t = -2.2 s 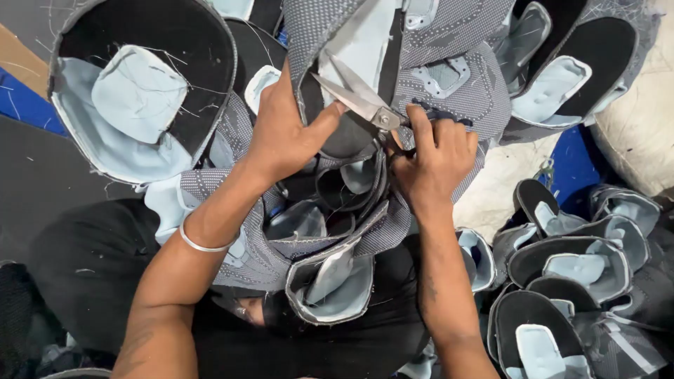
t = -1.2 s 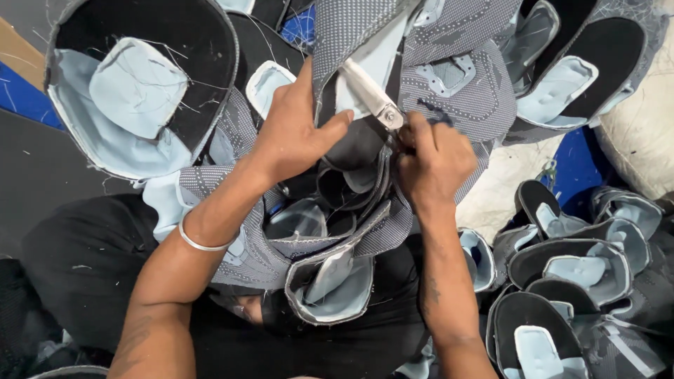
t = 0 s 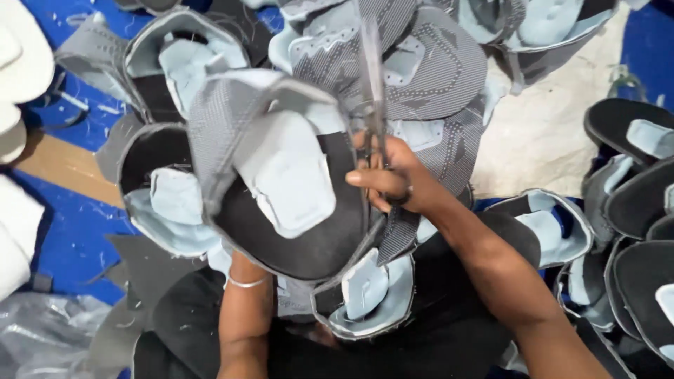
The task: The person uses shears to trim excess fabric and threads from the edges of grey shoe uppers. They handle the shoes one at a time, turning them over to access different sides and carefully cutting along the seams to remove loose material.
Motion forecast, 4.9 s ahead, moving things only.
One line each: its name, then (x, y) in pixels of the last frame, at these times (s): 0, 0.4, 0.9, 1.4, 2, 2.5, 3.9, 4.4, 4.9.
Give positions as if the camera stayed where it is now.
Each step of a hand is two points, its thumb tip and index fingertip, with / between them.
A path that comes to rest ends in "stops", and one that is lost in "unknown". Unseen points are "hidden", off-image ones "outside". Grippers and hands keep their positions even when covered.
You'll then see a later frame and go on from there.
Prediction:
metal shears with black handles: (375, 116) (350, 131) (369, 140) (353, 139) (417, 103) (461, 83) (415, 93) (405, 103) (396, 94)
grey knit shoe upper: (282, 174) (249, 191) (215, 198) (243, 200) (355, 121) (374, 115) hidden hidden hidden
grey knit shoe upper: hidden hidden hidden hidden hidden hidden (362, 38) (337, 71) (299, 92)
left hand: (206, 149)/(241, 109) (212, 152)/(221, 111) (216, 191)/(200, 166) (219, 137)/(171, 107) (329, 159)/(328, 122) (310, 148)/(316, 129) (520, 230)/(542, 204) (320, 123)/(291, 112) (263, 149)/(257, 140)
right hand: (354, 178)/(355, 157) (343, 185)/(334, 162) (364, 154)/(367, 114) (348, 157)/(361, 151) (392, 167)/(384, 135) (431, 136)/(415, 90) (393, 121)/(376, 111) (378, 126)/(371, 116) (397, 140)/(366, 113)

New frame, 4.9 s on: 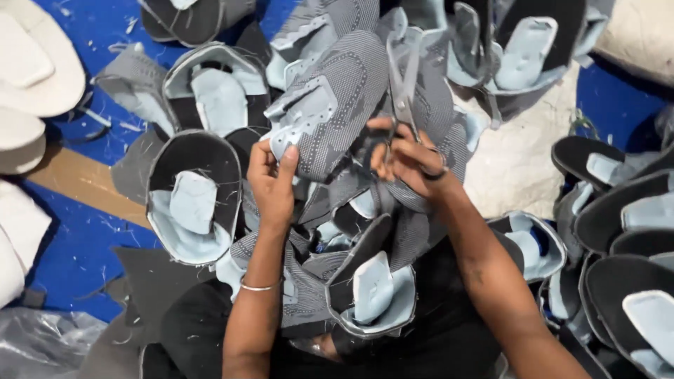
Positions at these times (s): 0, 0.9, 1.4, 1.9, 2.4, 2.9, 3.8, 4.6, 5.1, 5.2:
metal shears with black handles: (401, 108) (400, 144) (420, 110) (388, 148) (370, 160) (400, 164) (406, 115) (393, 123) stops
grey knit shoe upper: (324, 105) (320, 102) (296, 108) (284, 132) (301, 135) (318, 144) (325, 171) (344, 97) stops
grey knit shoe upper: (316, 26) (316, 26) (332, 48) (287, 43) (358, 75) (335, 87) (264, 125) (339, 13) outside outside
left hand: (292, 150)/(286, 144) (281, 141)/(274, 140) (260, 151)/(260, 148) (251, 167)/(245, 150) (255, 187)/(245, 170) (253, 198)/(234, 182) (366, 259)/(367, 260) (320, 158)/(307, 136) (351, 4)/outside (331, 16)/outside
right hand: (402, 143)/(377, 126) (420, 141)/(378, 171) (400, 131)/(398, 133) (411, 182)/(374, 171) (397, 173)/(356, 197) (417, 200)/(392, 187) (388, 165)/(383, 138) (374, 151)/(370, 143) (373, 147)/(366, 140) (392, 138)/(372, 140)

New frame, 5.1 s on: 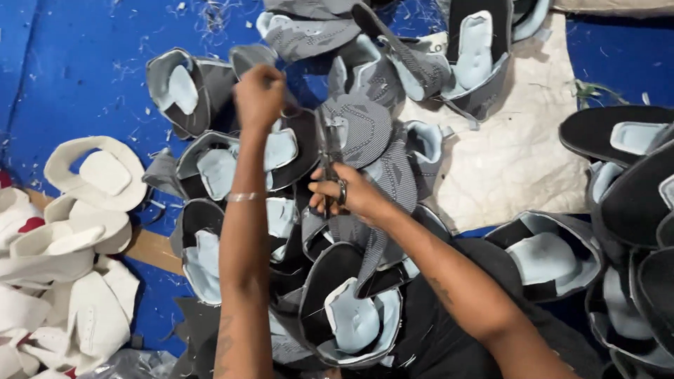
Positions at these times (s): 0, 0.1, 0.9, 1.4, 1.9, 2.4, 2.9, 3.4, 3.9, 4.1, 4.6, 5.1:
metal shears with black handles: (327, 158) (324, 160) (298, 178) (292, 191) (296, 189) (298, 191) (299, 182) (349, 154) (332, 190) (329, 192) (351, 216) (333, 215)
grey knit shoe upper: (284, 147) (284, 147) (292, 120) (258, 156) (272, 158) (259, 146) (294, 171) (318, 189) stops
grey knit shoe upper: (256, 65) (251, 70) (207, 148) (178, 136) (243, 97) (166, 143) (207, 137) (253, 152) (315, 176) stops
left hand: (276, 81)/(277, 75) (253, 100)/(255, 83) (233, 209)/(221, 196) (200, 216)/(201, 201) (214, 197)/(216, 184) (167, 173)/(138, 157) (207, 213)/(175, 197) (233, 219)/(216, 203) (309, 225)/(307, 221) (300, 205)/(285, 186) (301, 194)/(296, 196) (268, 199)/(267, 198)
right hand: (314, 187)/(315, 181) (318, 178)/(314, 181) (296, 221)/(316, 169) (319, 202)/(298, 220) (296, 224)/(295, 215) (308, 222)/(299, 217) (317, 225)/(302, 224) (341, 182)/(341, 172) (333, 206)/(333, 212) (342, 200)/(340, 215) (367, 213)/(365, 239) (346, 229)/(346, 236)

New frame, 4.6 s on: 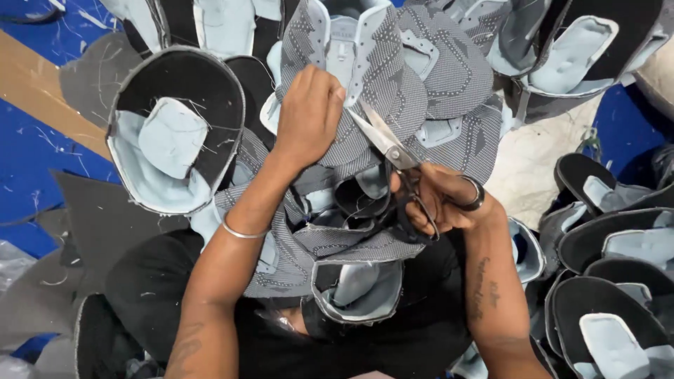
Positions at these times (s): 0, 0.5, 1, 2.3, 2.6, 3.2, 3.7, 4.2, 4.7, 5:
metal shears with black handles: (395, 154) (386, 144) (374, 150) (527, 86) (450, 92) (403, 150) (393, 155) (395, 150) (390, 148) (407, 154)
grey knit shoe upper: (342, 76) (342, 76) (342, 76) (348, 85) (359, 118) (352, 116) stops
left hand: (342, 91)/(334, 90) (297, 71)/(294, 69) (316, 94)/(303, 95) (376, 180)/(382, 168) (376, 154)/(379, 142) (345, 112)/(343, 107) (348, 106)/(341, 102) (344, 108)/(343, 103) (343, 101)/(340, 100) (338, 101)/(340, 92)
right hand: (427, 163)/(395, 186) (401, 170)/(388, 177) (400, 152)/(378, 179) (493, 116)/(490, 94) (416, 124)/(439, 100) (434, 161)/(403, 186) (423, 161)/(397, 186) (426, 159)/(405, 184) (412, 165)/(397, 184) (431, 168)/(413, 188)

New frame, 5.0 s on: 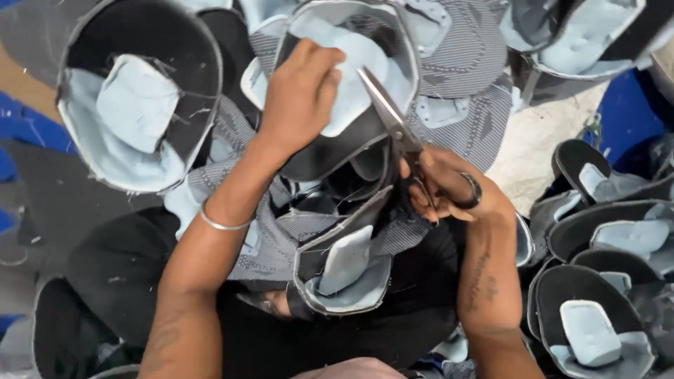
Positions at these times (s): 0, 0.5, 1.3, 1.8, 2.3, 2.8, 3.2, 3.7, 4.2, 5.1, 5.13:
metal shears with black handles: (403, 137) (395, 135) (384, 128) (383, 144) (372, 127) (389, 135) (379, 142) (380, 166) (361, 150) (352, 153) (351, 150)
grey knit shoe upper: (345, 86) (348, 89) (343, 83) (339, 89) (333, 84) (334, 76) (342, 80) (342, 79) (338, 74) stops
left hand: (333, 69)/(336, 59) (350, 87)/(347, 72) (347, 73)/(336, 67) (326, 74)/(320, 70) (326, 73)/(320, 69) (309, 95)/(275, 69) (303, 87)/(320, 53) (312, 116)/(322, 97) (313, 113)/(309, 105) (301, 103)/(299, 97) (302, 104)/(300, 98)
right hand: (428, 155)/(404, 174) (422, 147)/(399, 173) (405, 146)/(381, 165) (416, 156)/(382, 185) (400, 140)/(381, 166) (388, 180)/(391, 181) (403, 176)/(384, 188) (421, 179)/(383, 208) (387, 167)/(373, 186) (383, 164)/(361, 189) (377, 167)/(360, 188)

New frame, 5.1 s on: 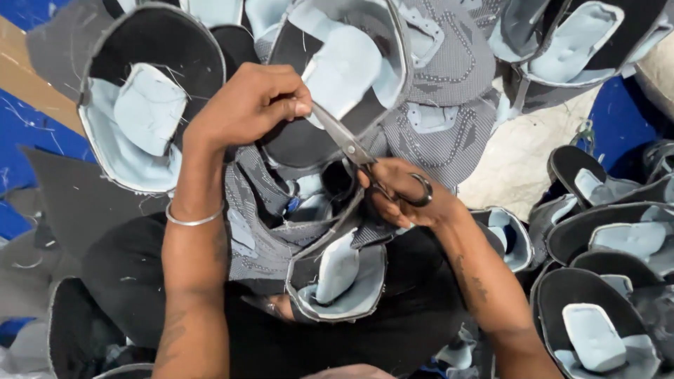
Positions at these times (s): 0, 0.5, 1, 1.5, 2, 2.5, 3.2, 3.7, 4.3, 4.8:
metal shears with black handles: (354, 151) (436, 106) (396, 60) (389, 63) (455, 49) (493, 57) (438, 69) (476, 72) (366, 95) (386, 117)
grey knit shoe upper: (335, 76) (333, 75) (316, 72) (314, 53) outside (401, 59) (368, 116) (339, 21) outside outside
left hand: (305, 108)/(303, 103) (347, 74)/(315, 14) outside (357, 121)/(305, 26) (309, 61)/(304, 36) (331, 104)/(330, 90) (342, 135)/(321, 41) (273, 45)/(274, 47) (271, 43)/(278, 34) (262, 53)/(258, 36)
right hand: (379, 166)/(364, 187) (427, 152)/(421, 144) (374, 91)/(400, 89) (365, 85)/(394, 86) (417, 80)/(424, 68) (449, 101)/(434, 48) (398, 144)/(390, 79) (436, 80)/(468, 55) (373, 116)/(389, 85) (395, 181)/(375, 166)

